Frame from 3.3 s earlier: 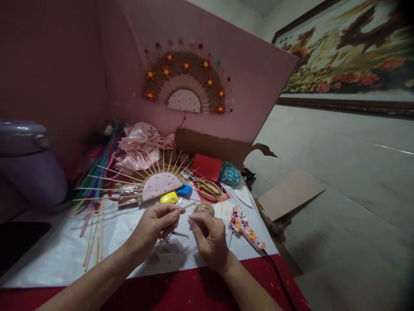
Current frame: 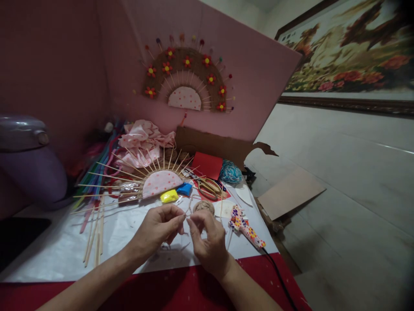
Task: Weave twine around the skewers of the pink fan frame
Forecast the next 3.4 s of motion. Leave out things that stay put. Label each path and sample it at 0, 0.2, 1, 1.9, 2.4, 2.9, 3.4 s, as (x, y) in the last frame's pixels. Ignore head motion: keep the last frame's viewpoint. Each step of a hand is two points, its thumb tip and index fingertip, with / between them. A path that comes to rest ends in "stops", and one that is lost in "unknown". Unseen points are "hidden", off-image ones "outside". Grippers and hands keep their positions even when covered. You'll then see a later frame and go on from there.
left hand: (187, 214)/(184, 222) (187, 216)/(185, 222) (185, 211)/(182, 218) (188, 222)/(191, 226) (185, 215)/(187, 214) stops
right hand: (192, 224)/(190, 221) (191, 224)/(188, 220) (200, 224)/(196, 228) (191, 224)/(185, 220) (217, 206)/(214, 208) (187, 235)/(186, 217) (211, 207)/(206, 208)

